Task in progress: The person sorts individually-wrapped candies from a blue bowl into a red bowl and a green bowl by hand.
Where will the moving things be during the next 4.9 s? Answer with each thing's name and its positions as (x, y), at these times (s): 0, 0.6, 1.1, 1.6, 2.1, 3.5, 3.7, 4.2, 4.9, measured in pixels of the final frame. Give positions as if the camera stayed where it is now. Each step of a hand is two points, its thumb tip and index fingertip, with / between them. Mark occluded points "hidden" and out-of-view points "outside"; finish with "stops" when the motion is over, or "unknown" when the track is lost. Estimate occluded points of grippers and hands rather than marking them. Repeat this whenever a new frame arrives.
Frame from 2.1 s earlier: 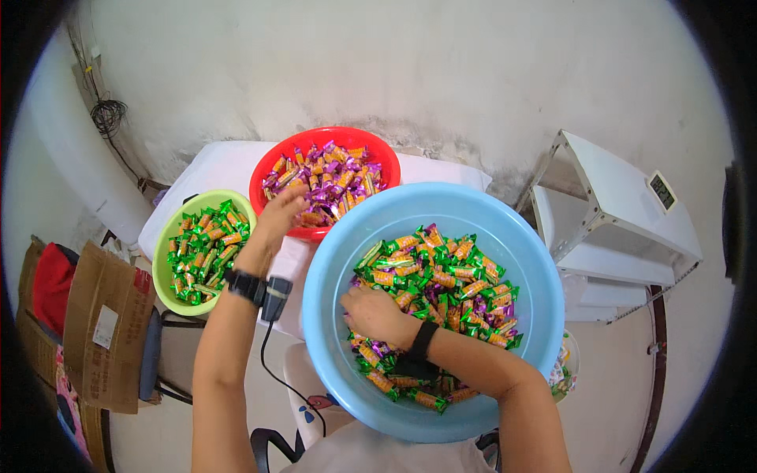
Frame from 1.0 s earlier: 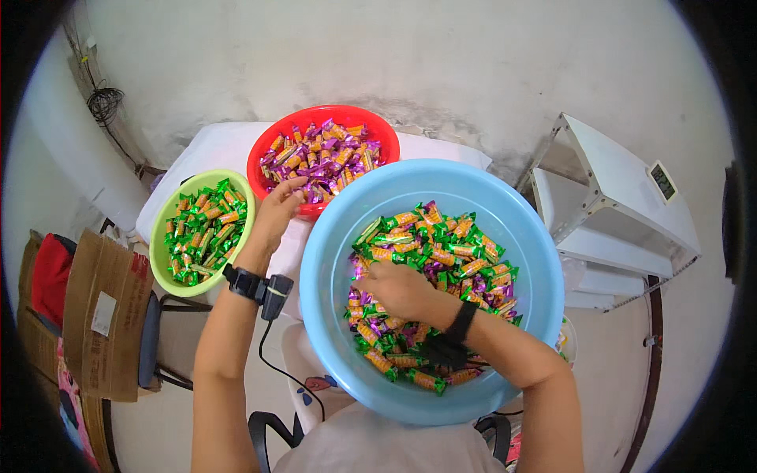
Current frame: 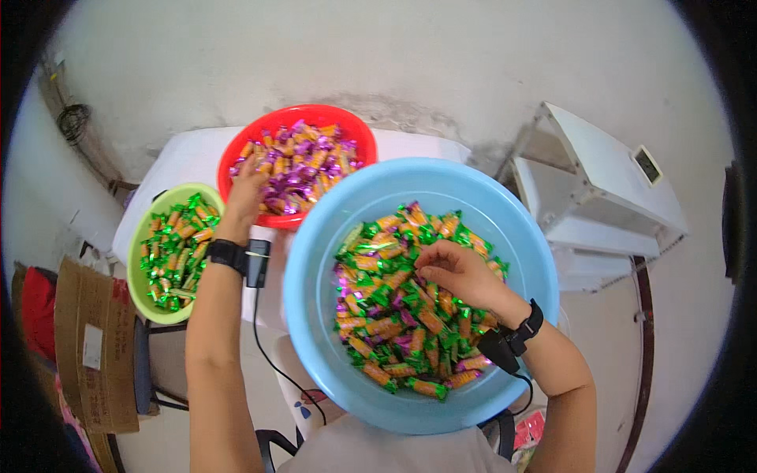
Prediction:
green-wrapped candy: hidden hidden (411, 333) (188, 254) hidden hidden hidden hidden hidden
green-wrapped candy: hidden hidden hidden hidden hidden hidden hidden (418, 316) (187, 276)
left hand: (270, 172)/(263, 149) (302, 290)/(306, 267) (398, 355)/(402, 319) (201, 265)/(196, 251) (262, 310)/(262, 293) (242, 304)/(242, 290) (300, 324)/(304, 307) (386, 336)/(401, 310) (187, 291)/(175, 274)
right hand: (425, 273)/(421, 267) (445, 330)/(447, 312) (441, 324)/(431, 314) (431, 325)/(429, 318) (435, 348)/(425, 342) (433, 315)/(419, 292) (432, 320)/(414, 298) (427, 329)/(425, 294) (432, 318)/(425, 296)

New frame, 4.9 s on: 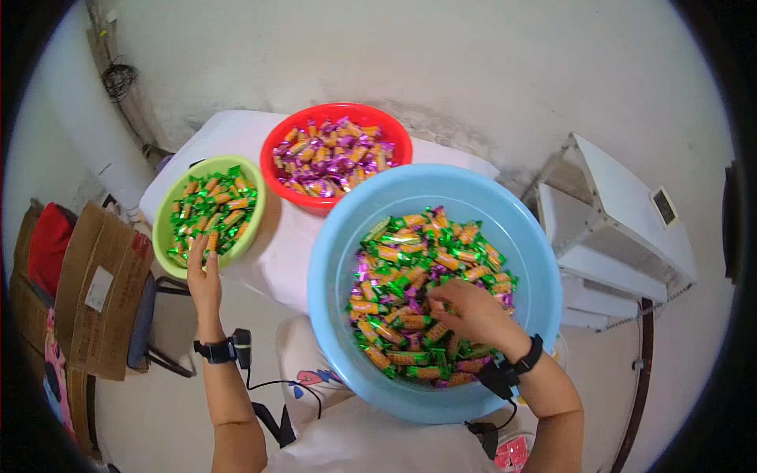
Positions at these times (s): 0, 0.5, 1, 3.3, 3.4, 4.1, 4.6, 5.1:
purple-wrapped candy: hidden hidden hidden (353, 287) (331, 269) hidden hidden hidden
green-wrapped candy: hidden hidden hidden hidden hidden hidden (377, 286) (185, 219)
left hand: (209, 255)/(200, 237) (198, 256)/(196, 258) (208, 251)/(204, 247) (333, 309)/(346, 292) (304, 293)/(313, 275) (284, 259)/(285, 244) (347, 311)/(351, 279) (173, 223)/(169, 218)
right hand: (439, 313)/(435, 291) (444, 327)/(440, 307) (442, 330)/(438, 309) (412, 323)/(411, 299) (416, 323)/(416, 299) (420, 290)/(403, 273) (379, 309)/(377, 271) (428, 323)/(422, 297)

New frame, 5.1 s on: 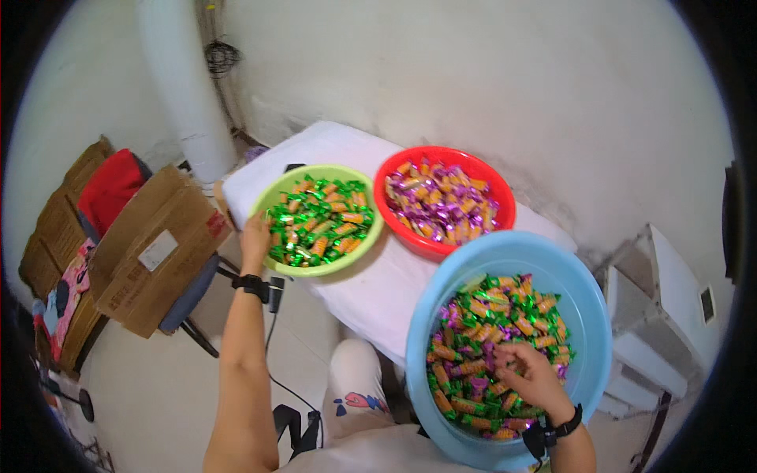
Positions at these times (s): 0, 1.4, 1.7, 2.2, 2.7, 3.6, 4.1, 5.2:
green-wrapped candy: hidden (279, 229) (258, 232) hidden hidden hidden hidden hidden
green-wrapped candy: hidden hidden hidden (479, 293) (443, 323) hidden hidden hidden
left hand: (255, 221)/(251, 214) (277, 246)/(273, 232) (266, 236)/(261, 221) (367, 295)/(373, 276) (411, 335)/(428, 311) (355, 289)/(356, 270) (410, 316)/(416, 288) (387, 291)/(390, 273)
right hand: (495, 373)/(495, 350) (497, 353)/(497, 333) (501, 347)/(503, 335) (495, 303)/(493, 291) (464, 340)/(458, 319) (502, 300)/(500, 280) (500, 297)/(496, 285) (460, 299)/(454, 288)

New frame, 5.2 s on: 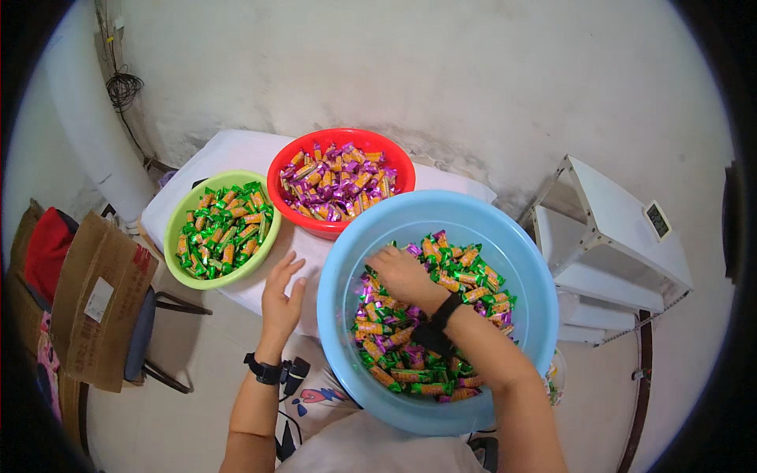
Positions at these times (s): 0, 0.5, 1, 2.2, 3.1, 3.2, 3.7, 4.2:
green-wrapped candy: hidden (377, 259) (245, 221) hidden hidden hidden hidden hidden
green-wrapped candy: hidden hidden hidden hidden hidden hidden (377, 294) (235, 213)
left hand: (301, 282)/(300, 263) (322, 301)/(312, 268) (242, 223)/(240, 212) (305, 308)/(309, 291) (204, 246)/(206, 235) (220, 267)/(225, 254) (326, 316)/(326, 286) (236, 221)/(232, 208)
right hand: (380, 273)/(372, 263) (381, 259)/(378, 256) (398, 298)/(393, 287) (369, 313)/(357, 295) (418, 307)/(413, 293) (411, 315)/(404, 302) (388, 304)/(380, 288) (386, 308)/(382, 279)

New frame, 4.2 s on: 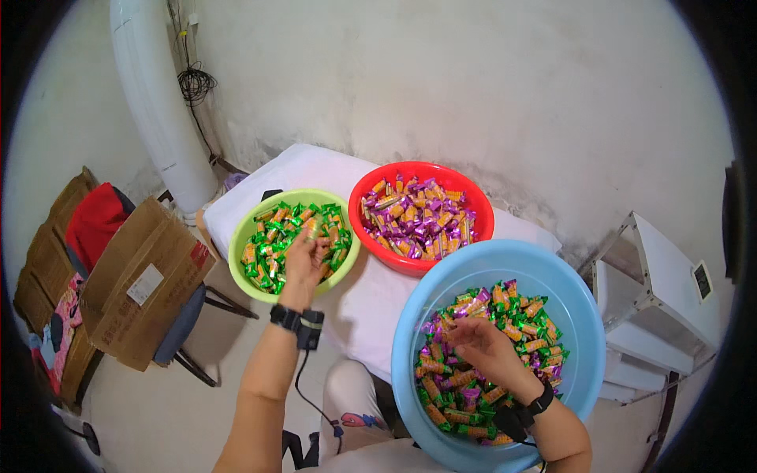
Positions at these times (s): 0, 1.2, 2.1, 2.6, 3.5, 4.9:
left hand: (314, 239)/(310, 225) (387, 334)/(396, 320) (239, 232)/(236, 222) (272, 269)/(275, 256) (374, 324)/(381, 306) (386, 355)/(397, 341)
right hand: (457, 351)/(458, 322) (465, 346)/(467, 338) (471, 352)/(469, 336) (474, 341)/(475, 326) (430, 363)/(430, 337) (439, 393)/(448, 381)

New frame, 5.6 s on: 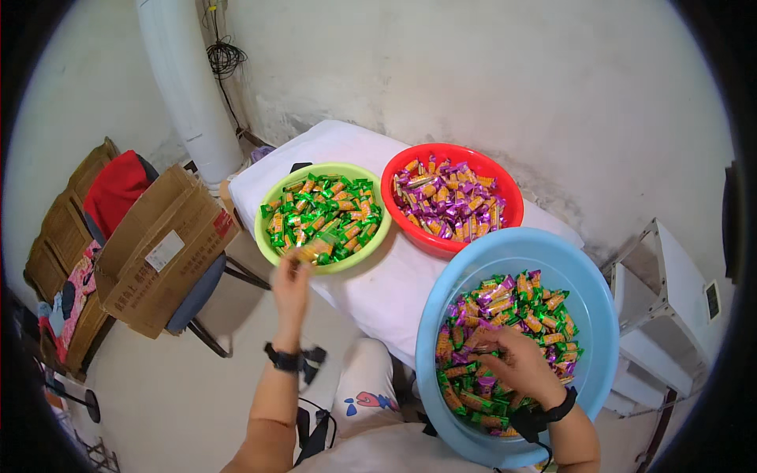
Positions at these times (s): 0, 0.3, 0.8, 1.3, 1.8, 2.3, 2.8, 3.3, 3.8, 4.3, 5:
green-wrapped candy: (311, 251) (260, 214) hidden hidden hidden hidden hidden hidden hidden hidden hidden
green-wrapped candy: hidden hidden hidden (512, 364) (313, 248) hidden hidden hidden hidden hidden hidden
green-wrapped candy: hidden hidden hidden hidden hidden hidden (518, 334) (360, 275) hidden hidden hidden
left hand: (305, 267)/(301, 254) (262, 224)/(250, 215) (295, 263)/(296, 251) (421, 353)/(435, 335) (312, 256)/(311, 245) (299, 258)/(301, 245) (405, 334)/(415, 321) (352, 293)/(352, 271) (276, 252)/(278, 243) (381, 323)/(388, 317) (452, 375)/(469, 349)
right hand: (482, 361)/(483, 340) (504, 361)/(507, 344) (515, 384)/(510, 367) (523, 378)/(524, 364) (501, 371)/(499, 354) (540, 358)/(544, 347) (506, 345)/(511, 321) (491, 365)/(489, 344) (543, 353)/(548, 346) (520, 353)/(529, 343) (495, 360)/(499, 341)

